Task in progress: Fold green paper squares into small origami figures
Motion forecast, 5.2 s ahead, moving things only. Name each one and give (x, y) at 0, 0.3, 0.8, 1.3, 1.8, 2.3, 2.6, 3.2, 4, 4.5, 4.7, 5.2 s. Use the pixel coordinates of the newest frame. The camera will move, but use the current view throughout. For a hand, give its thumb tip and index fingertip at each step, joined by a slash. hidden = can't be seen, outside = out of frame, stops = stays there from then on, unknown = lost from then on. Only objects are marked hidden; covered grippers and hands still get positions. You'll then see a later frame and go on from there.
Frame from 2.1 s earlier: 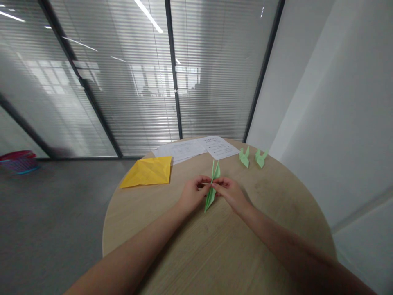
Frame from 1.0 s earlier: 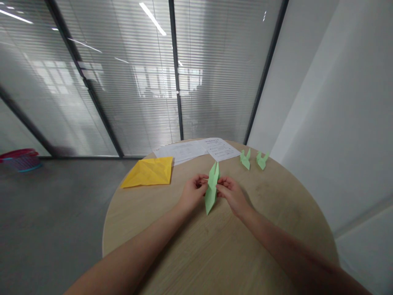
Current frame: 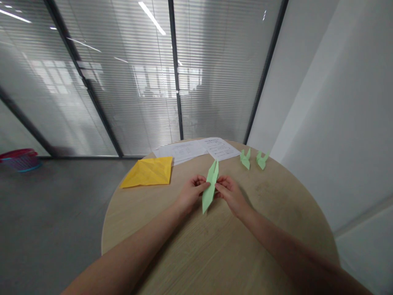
green origami paper figure: (211, 186) (210, 186) (211, 186) (212, 184) (210, 185) (211, 186) (212, 189) (210, 195) (211, 210) (212, 202) (213, 195) (212, 192)
left hand: (211, 184)/(207, 184) (212, 184)/(207, 178) (212, 184)/(211, 183) (213, 185)/(211, 185) (211, 182)/(211, 186) (210, 181)/(212, 188) (212, 186)/(210, 192) (211, 186)/(208, 190) (209, 183)/(208, 186) (199, 173)/(198, 177) (208, 182)/(208, 188) (210, 186)/(207, 191)
right hand: (215, 185)/(218, 182) (214, 185)/(215, 187) (214, 185)/(213, 186) (215, 184)/(210, 185) (214, 185)/(214, 185) (215, 185)/(216, 182) (213, 187)/(213, 187) (209, 194)/(209, 195) (209, 204)/(215, 207) (211, 196)/(214, 201) (213, 188)/(215, 193) (214, 187)/(215, 191)

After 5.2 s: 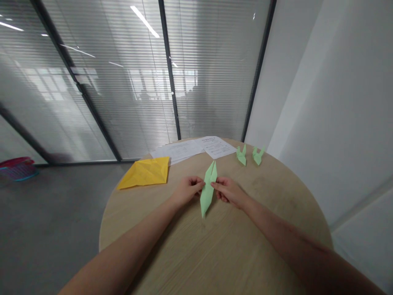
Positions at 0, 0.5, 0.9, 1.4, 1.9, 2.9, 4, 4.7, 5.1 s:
left hand: (206, 183)/(204, 188) (204, 181)/(203, 185) (205, 181)/(203, 186) (202, 179)/(202, 181) (205, 182)/(198, 182) (205, 183)/(207, 180) (205, 182)/(207, 184) (204, 181)/(203, 181) (205, 182)/(205, 178)
right hand: (210, 184)/(212, 188) (211, 183)/(211, 187) (211, 182)/(212, 186) (213, 179)/(215, 184) (211, 182)/(213, 187) (213, 184)/(209, 180) (211, 183)/(208, 183) (212, 182)/(213, 178) (211, 184)/(209, 181)

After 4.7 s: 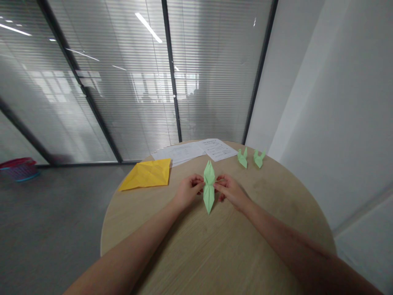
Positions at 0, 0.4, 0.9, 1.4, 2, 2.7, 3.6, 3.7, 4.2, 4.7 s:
green origami paper figure: (209, 186) (209, 187) (209, 188) (209, 190) (209, 190) (208, 188) (209, 181) (210, 180) stops
right hand: (213, 185)/(215, 181) (213, 186)/(211, 183) (213, 185)/(213, 188) (211, 188)/(212, 191) (211, 187)/(213, 192) (211, 187)/(210, 185) (213, 190)/(210, 183) (212, 191)/(210, 183) (212, 187)/(211, 185) (211, 189)/(212, 181)

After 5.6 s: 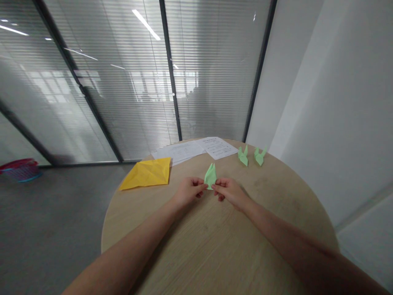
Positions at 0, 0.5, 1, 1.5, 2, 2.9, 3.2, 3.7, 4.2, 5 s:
left hand: (209, 186)/(206, 190) (207, 186)/(207, 183) (207, 185)/(207, 180) (207, 184)/(203, 180) (206, 183)/(203, 180) (208, 183)/(205, 176) (210, 185)/(207, 180) (208, 185)/(210, 184) (207, 184)/(210, 184) (208, 185)/(203, 176)
right hand: (211, 187)/(213, 190) (212, 185)/(212, 187) (212, 186)/(212, 181) (212, 186)/(215, 177) (213, 185)/(216, 179) (213, 184)/(217, 180) (212, 187)/(213, 185) (210, 190)/(208, 183) (210, 190)/(209, 183) (211, 186)/(217, 178)

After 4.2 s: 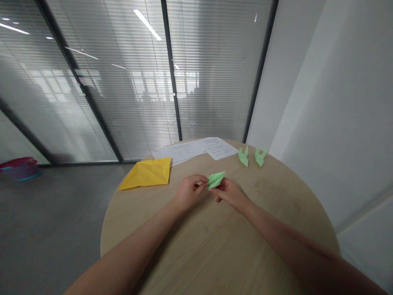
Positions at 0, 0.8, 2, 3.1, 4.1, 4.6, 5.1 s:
green origami paper figure: (216, 180) (212, 178) (209, 175) (210, 184) (211, 181) (210, 179) (208, 180)
left hand: (207, 184)/(211, 184) (209, 185)/(204, 176) (206, 185)/(206, 176) (208, 185)/(209, 185) (209, 183)/(206, 183) (209, 181)/(210, 181) (211, 183)/(208, 178)
right hand: (210, 190)/(209, 183) (212, 186)/(217, 178) (213, 185)/(217, 177) (212, 185)/(215, 185) (215, 182)/(210, 185) (212, 186)/(210, 180) (214, 186)/(207, 182)

